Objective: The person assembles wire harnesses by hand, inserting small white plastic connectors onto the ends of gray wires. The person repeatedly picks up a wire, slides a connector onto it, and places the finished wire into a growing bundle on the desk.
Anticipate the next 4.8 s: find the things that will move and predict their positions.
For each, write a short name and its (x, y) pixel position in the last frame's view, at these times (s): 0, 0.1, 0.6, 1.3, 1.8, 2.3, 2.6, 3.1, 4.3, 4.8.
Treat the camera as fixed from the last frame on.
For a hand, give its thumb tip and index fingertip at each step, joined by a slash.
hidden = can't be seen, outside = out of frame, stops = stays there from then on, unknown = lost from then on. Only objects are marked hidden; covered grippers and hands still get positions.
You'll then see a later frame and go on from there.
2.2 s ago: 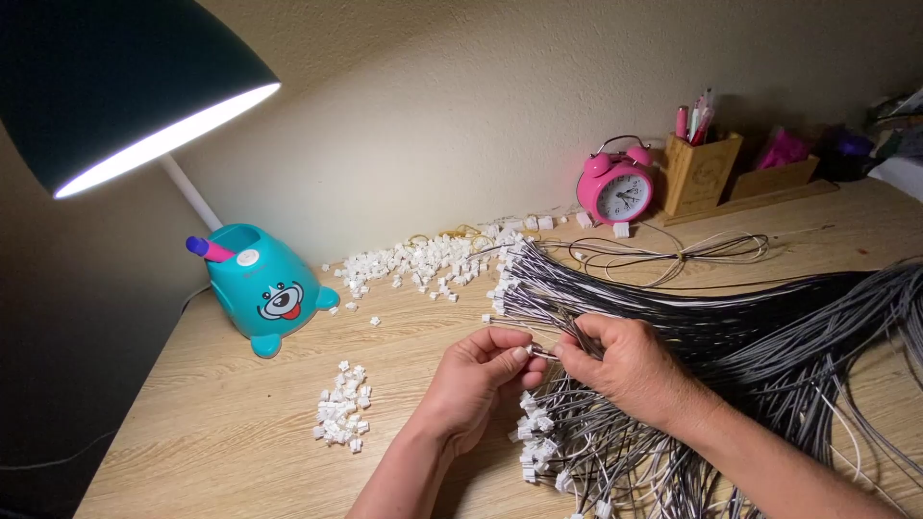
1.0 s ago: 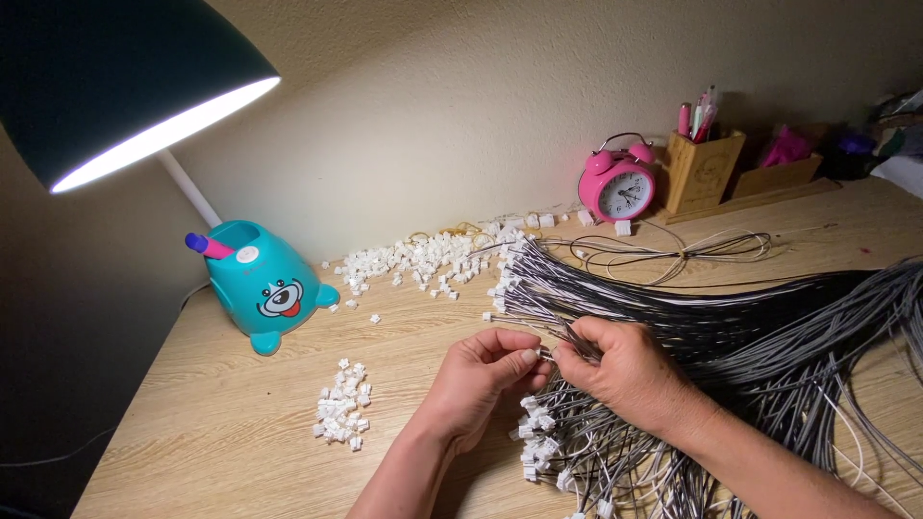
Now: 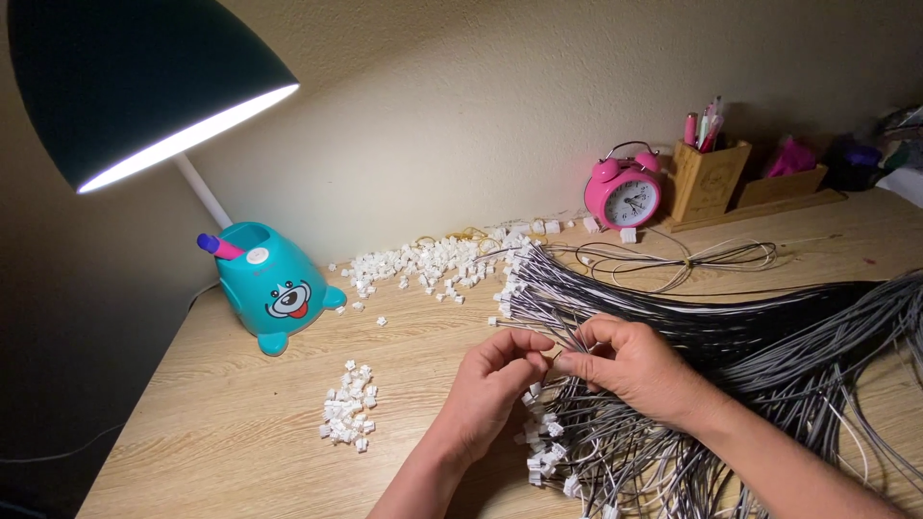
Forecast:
bunch of gray wires: (580, 346) (578, 348) (579, 348) (585, 328) (587, 329) (581, 342) (580, 346) (578, 351) stops
white connector with wires: hidden hidden hidden hidden (510, 288) (507, 325) (515, 348) (532, 356) (535, 357) (539, 358)
left hand: (542, 363)/(552, 350) (549, 353)/(552, 347) (540, 343)/(539, 356) (500, 327)/(511, 321) (520, 289)/(508, 288) (515, 338)/(503, 321) (512, 353)/(516, 338) (528, 357)/(530, 349) (531, 360)/(536, 353) (536, 359)/(541, 354)
right hand: (558, 362)/(571, 363) (559, 362)/(576, 366) (560, 355)/(574, 358) (569, 336)/(571, 359) (571, 335)/(573, 360) (563, 345)/(572, 359) (558, 348)/(583, 364) (557, 352)/(582, 368) (564, 351)/(579, 371) (558, 356)/(583, 373)

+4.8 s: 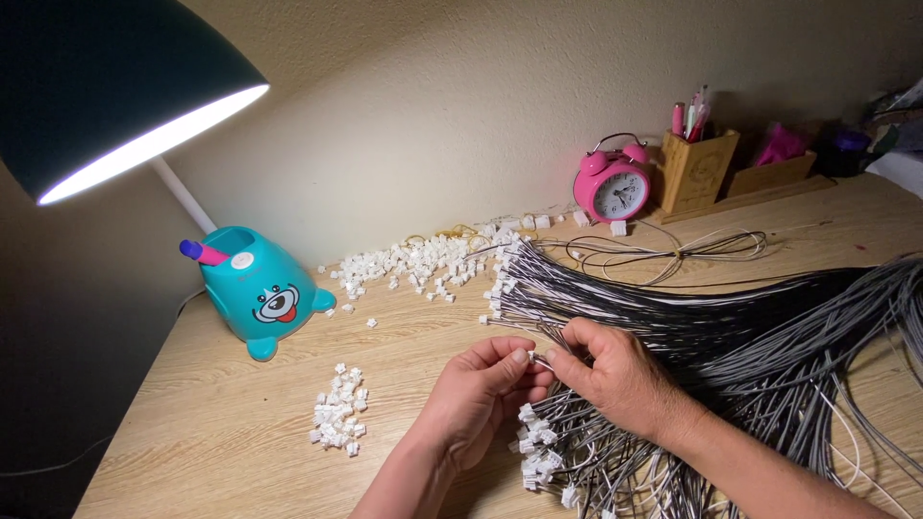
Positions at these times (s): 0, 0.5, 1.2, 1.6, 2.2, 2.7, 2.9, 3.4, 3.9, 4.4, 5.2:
bunch of gray wires: (574, 350) (570, 357) (565, 338) (554, 349) (567, 335) (560, 343) (564, 345) (570, 346) stops
white connector with wires: (531, 353) (540, 359) (528, 375) (535, 396) (535, 396) hidden hidden hidden hidden hidden hidden
white connector with wires: (483, 319) (483, 319) (483, 319) (483, 319) (483, 319) (477, 316) (482, 320) (518, 354) stops
left hand: (527, 355)/(532, 349) (539, 357)/(541, 356) (525, 379)/(528, 350) (539, 347)/(535, 346) (532, 350)/(527, 341) (482, 319)/(484, 316) (480, 322)/(482, 325) (515, 356)/(518, 352) stops
right hand: (549, 351)/(575, 367) (548, 358)/(567, 369) (550, 348)/(579, 370) (548, 364)/(550, 379) (552, 345)/(559, 354) (546, 354)/(550, 361) (546, 350)/(551, 360) (553, 352)/(557, 354) (554, 357)/(558, 359) (546, 357)/(549, 357) (547, 355)/(553, 365)

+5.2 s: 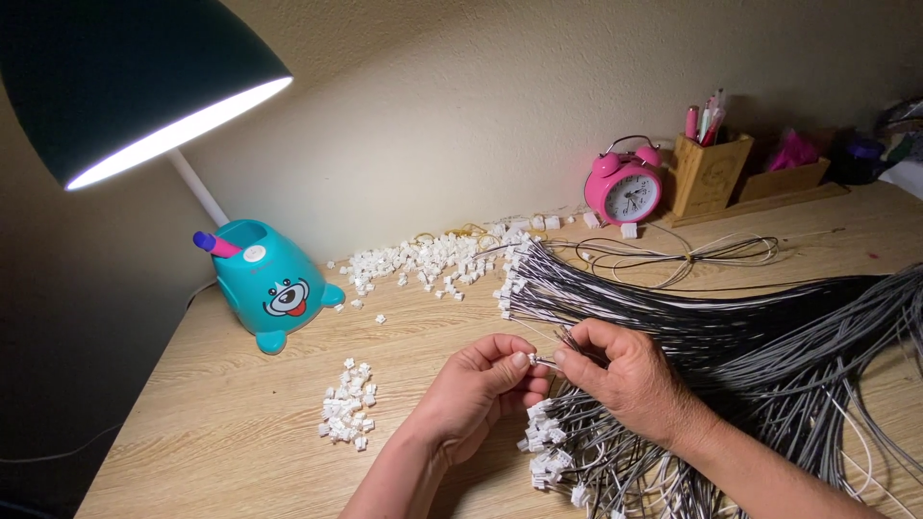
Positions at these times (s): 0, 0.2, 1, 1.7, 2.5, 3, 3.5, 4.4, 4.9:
bunch of gray wires: (583, 350) (583, 350) (576, 360) (577, 358) (570, 345) (561, 358) (566, 355) (570, 348) (580, 345)
right hand: (558, 355)/(564, 366) (556, 354)/(566, 367) (554, 363)/(562, 372) (552, 359)/(553, 374) (554, 353)/(551, 367) (549, 370)/(542, 380) (545, 363)/(545, 365) (558, 350)/(564, 369) (546, 355)/(568, 359)

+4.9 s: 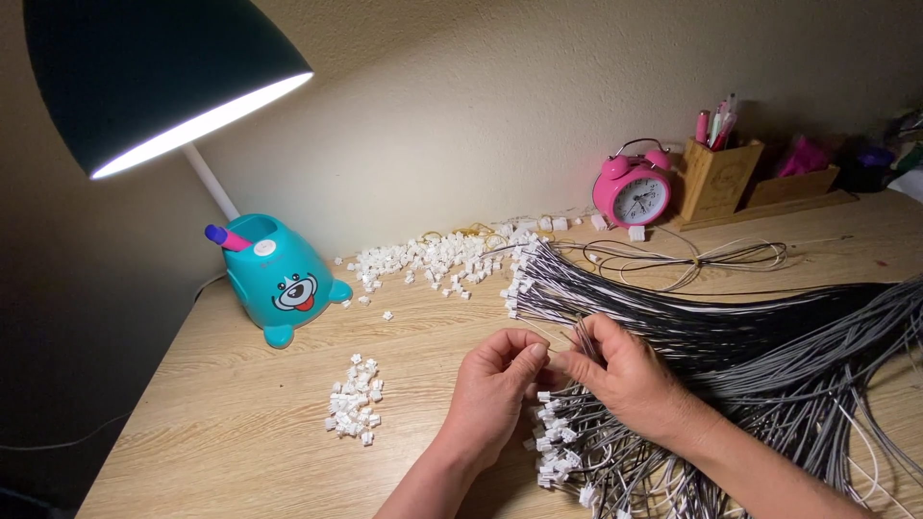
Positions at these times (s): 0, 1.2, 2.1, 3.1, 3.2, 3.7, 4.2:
white connector with wires: hidden hidden (494, 323) (530, 349) (533, 350) (534, 352) (542, 354)
left hand: (544, 346)/(545, 352) (542, 353)/(545, 347) (500, 326)/(495, 322) (531, 355)/(532, 342) (532, 357)/(535, 343) (530, 356)/(532, 345) (537, 357)/(536, 349)

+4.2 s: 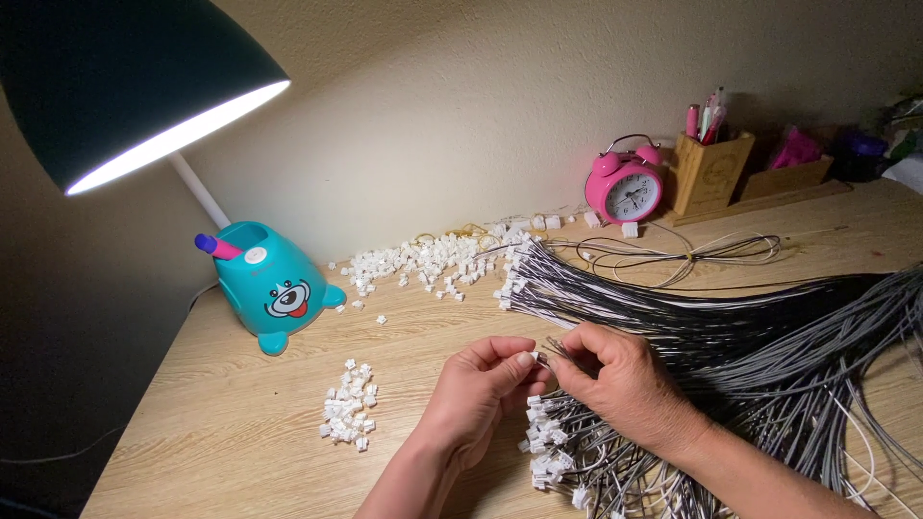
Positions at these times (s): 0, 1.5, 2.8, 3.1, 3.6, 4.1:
left hand: (530, 357)/(530, 350) (536, 351)/(537, 370) (533, 356)/(533, 355) (528, 353)/(531, 347) (530, 353)/(531, 347) (542, 354)/(541, 350)
right hand: (555, 363)/(567, 367) (550, 356)/(548, 361) (559, 349)/(558, 345) (556, 354)/(566, 364) stops

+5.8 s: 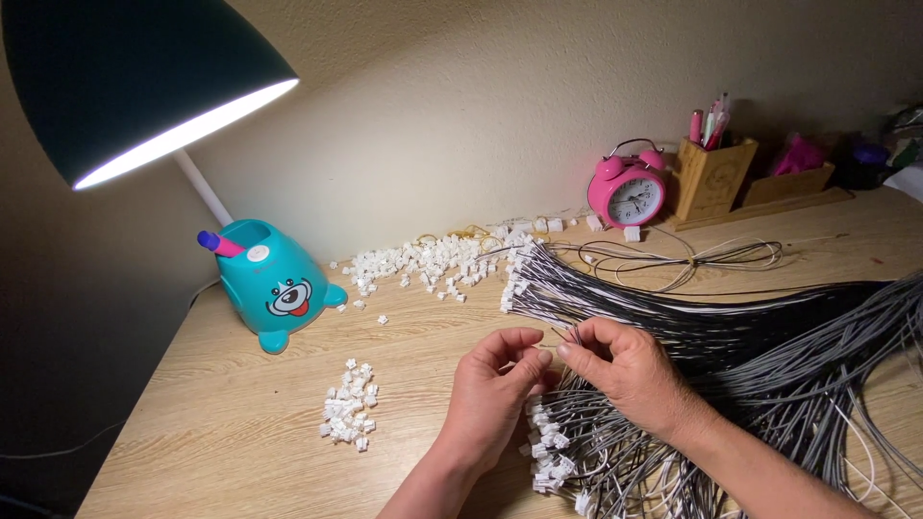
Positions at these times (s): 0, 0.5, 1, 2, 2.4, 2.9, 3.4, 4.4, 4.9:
white connector with wires: hidden hidden hidden hidden (505, 300) (522, 339) (529, 349) (535, 352) (536, 352)
left hand: (549, 354)/(541, 337) (539, 348)/(538, 344) (543, 348)/(539, 354) (511, 303)/(501, 315) (507, 300)/(499, 312) (534, 342)/(518, 344) (525, 354)/(529, 343) (532, 354)/(537, 347) (532, 353)/(539, 348)

